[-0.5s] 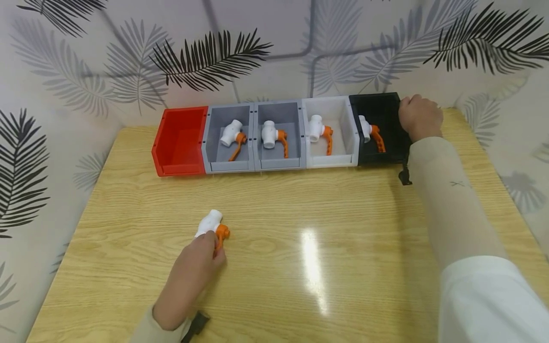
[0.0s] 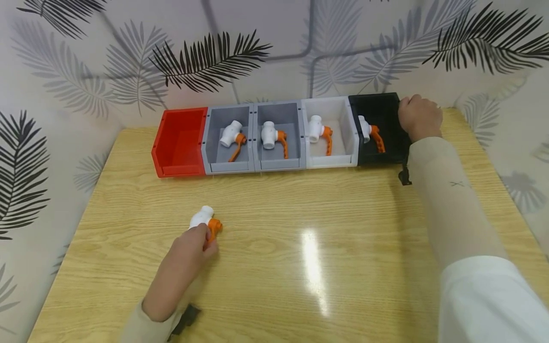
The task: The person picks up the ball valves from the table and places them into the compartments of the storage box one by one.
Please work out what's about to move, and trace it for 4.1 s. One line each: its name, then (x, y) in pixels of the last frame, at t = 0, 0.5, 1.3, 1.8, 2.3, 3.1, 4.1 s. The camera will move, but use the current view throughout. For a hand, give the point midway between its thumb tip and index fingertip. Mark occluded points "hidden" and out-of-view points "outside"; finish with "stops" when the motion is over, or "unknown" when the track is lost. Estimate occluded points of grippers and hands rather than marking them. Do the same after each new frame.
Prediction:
white ball valve with orange handle: (204, 220) (184, 197) (174, 157) (177, 148) (186, 144) (190, 139) (191, 139)
left hand: (216, 238) (200, 217) (192, 178) (194, 168) (196, 160) stops

